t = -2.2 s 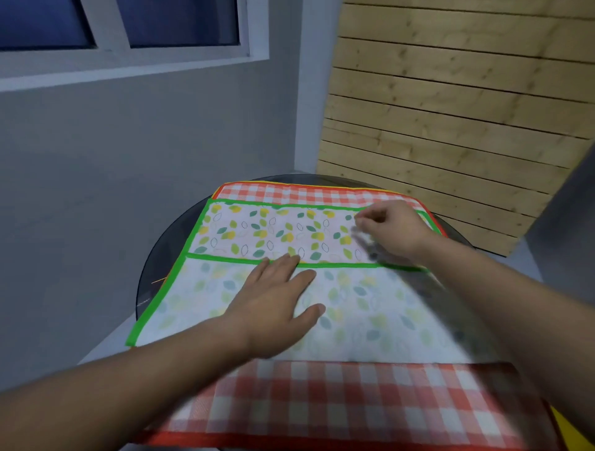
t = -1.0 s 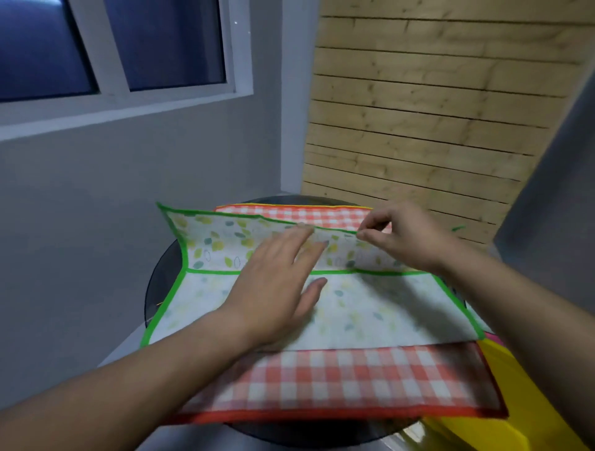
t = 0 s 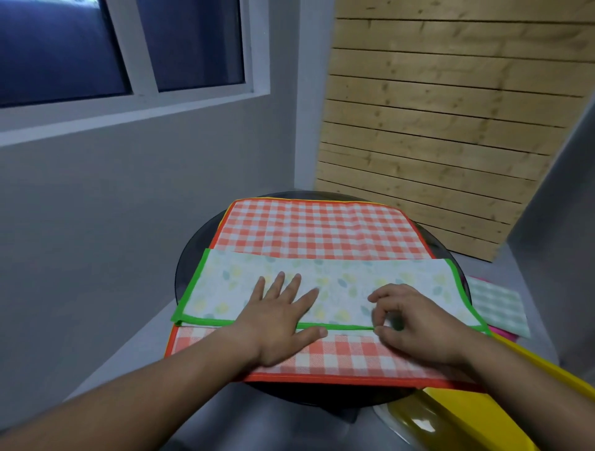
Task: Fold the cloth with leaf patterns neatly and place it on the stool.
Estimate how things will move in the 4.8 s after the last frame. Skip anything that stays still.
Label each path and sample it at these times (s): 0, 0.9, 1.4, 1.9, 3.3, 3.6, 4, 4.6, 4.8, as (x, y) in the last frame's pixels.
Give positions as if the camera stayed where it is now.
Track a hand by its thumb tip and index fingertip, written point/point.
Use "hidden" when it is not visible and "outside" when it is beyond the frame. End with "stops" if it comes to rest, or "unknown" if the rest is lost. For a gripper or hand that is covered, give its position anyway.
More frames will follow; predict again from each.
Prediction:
leaf-patterned cloth with green trim: (332, 293) (320, 299) (320, 299) (320, 299) (321, 284) (314, 285) (323, 287) (320, 280) (320, 283)
left hand: (323, 329)/(318, 285) (304, 282)/(284, 255) (251, 269)/(225, 248) (312, 271)/(310, 246) (307, 246)/(297, 254) (291, 251)/(277, 259) (307, 287)/(308, 279) (305, 443)/(305, 396) (306, 431)/(305, 404)
right hand: (376, 330)/(380, 334) (323, 285)/(323, 260) (324, 285)/(323, 261) (327, 284)/(326, 259) (355, 285)/(350, 288) (345, 297)/(344, 301) (346, 318)/(342, 301) (328, 429)/(337, 407) (324, 442)/(334, 412)

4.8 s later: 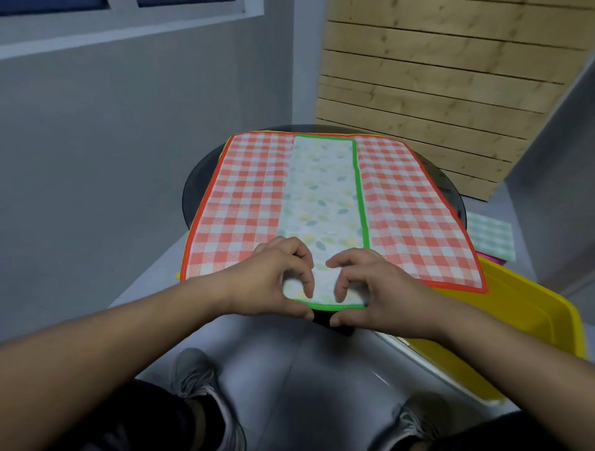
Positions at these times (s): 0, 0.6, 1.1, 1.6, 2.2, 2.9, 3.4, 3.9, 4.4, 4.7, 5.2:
leaf-patterned cloth with green trim: (324, 205) (323, 192) (336, 180) (327, 180) stops
left hand: (314, 319)/(313, 298) (323, 257)/(317, 253) (322, 139)/(321, 140) (314, 141)/(305, 139) (310, 152)/(294, 145) (306, 174)/(282, 165) (294, 203)/(284, 205) (292, 197)/(292, 191) (321, 201)/(311, 178) stops
right hand: (330, 325)/(338, 304) (336, 258)/(343, 259) (355, 133)/(361, 142) (348, 157)/(363, 156) (353, 186)/(365, 160) (358, 193)/(359, 185) (358, 195)/(360, 187) (355, 199)/(357, 190) (355, 200)/(360, 191) (343, 194)/(346, 174) (342, 203)/(353, 178)

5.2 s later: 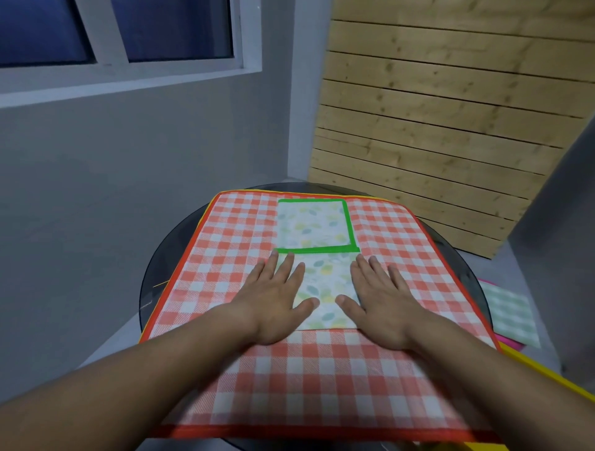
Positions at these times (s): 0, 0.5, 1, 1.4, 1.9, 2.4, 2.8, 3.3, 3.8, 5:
leaf-patterned cloth with green trim: (318, 262) (318, 262) (320, 264) (316, 252) (329, 260) (321, 269) (321, 271) (322, 273) (323, 269) (326, 274)
left hand: (316, 296)/(305, 259) (312, 330)/(306, 305) (313, 327)/(308, 308) (309, 288)/(311, 281) (290, 215)/(292, 222) (288, 271)/(273, 256) (290, 275)/(272, 261) (287, 280)/(274, 266) (311, 262)/(307, 231) (300, 254)/(287, 241)
right hand: (339, 294)/(352, 258) (341, 318)/(346, 309) (342, 321)/(341, 325) (351, 285)/(348, 291) (368, 263)/(358, 257) (352, 275)/(362, 247) (348, 278)/(361, 260) (351, 283)/(363, 264) (337, 255)/(336, 234) (360, 253)/(365, 235)

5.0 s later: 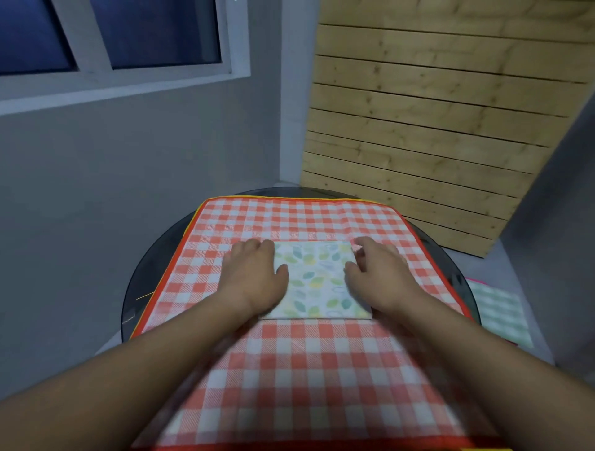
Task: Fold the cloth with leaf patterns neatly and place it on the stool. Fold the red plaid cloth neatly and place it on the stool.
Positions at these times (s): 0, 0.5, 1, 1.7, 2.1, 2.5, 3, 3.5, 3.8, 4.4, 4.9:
leaf-patterned cloth with green trim: (314, 280) (313, 275) (359, 256) (552, 263) (530, 283) (499, 303) stops
left hand: (287, 261)/(274, 248) (287, 270)/(263, 258) (339, 247)/(319, 237) (518, 255)/(506, 243) (513, 272)/(499, 269) (503, 303)/(475, 297) (493, 305)/(469, 298) (494, 301)/(461, 286) (517, 270)/(482, 259) (360, 312)/(361, 322) outside/(294, 420)
right hand: (348, 258)/(353, 240) (348, 270)/(357, 273) (400, 255)/(404, 238) outside (562, 293)/(560, 291) (522, 312)/(520, 312) (519, 314)/(510, 316) (522, 310)/(518, 316) (565, 303)/(562, 317) (405, 313)/(405, 322) outside/(310, 426)

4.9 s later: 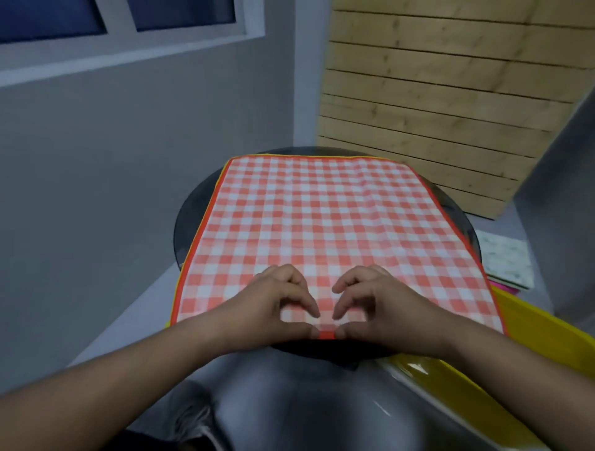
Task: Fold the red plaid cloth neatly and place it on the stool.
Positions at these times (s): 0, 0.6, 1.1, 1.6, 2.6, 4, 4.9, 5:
red plaid cloth: (324, 232) (324, 228) (325, 220) (332, 202) (325, 217) (326, 206) (320, 205) (320, 205)
left hand: (320, 336)/(321, 316) (320, 340)/(321, 323) (325, 305)/(323, 304) (321, 211)/(319, 214) (303, 185)/(297, 195) (305, 194)/(309, 191) (288, 209)/(298, 195) (295, 206)/(302, 193)
right hand: (333, 334)/(334, 319) (330, 333)/(336, 334) (334, 303)/(339, 303) (358, 226)/(369, 226) (348, 190)/(353, 195) (308, 227)/(312, 204) (308, 227)/(312, 205) (314, 225)/(315, 203)

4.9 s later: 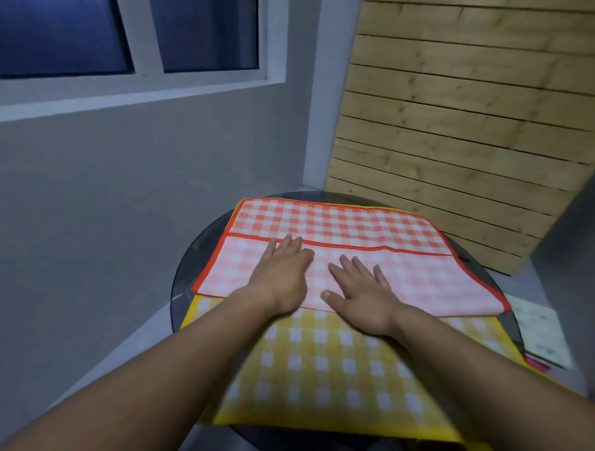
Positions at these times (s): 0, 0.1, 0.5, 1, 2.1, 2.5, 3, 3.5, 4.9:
red plaid cloth: (330, 256) (330, 256) (330, 256) (330, 256) (330, 260) (342, 249) (353, 255) (352, 278) (328, 281)
left hand: (303, 266)/(314, 250) (310, 263)/(318, 247) (322, 266)/(317, 245) (331, 256)/(318, 254) (330, 256)/(317, 245) (333, 253)/(318, 254) (363, 297)/(361, 276) (346, 314)/(340, 272) (312, 265)/(297, 240)
right hand: (324, 289)/(328, 262) (331, 286)/(332, 260) (394, 283)/(395, 258) (406, 233)/(404, 234) (372, 206)/(375, 210) (381, 188)/(383, 194) (404, 269)/(404, 273) (407, 320)/(403, 324) (338, 280)/(343, 253)

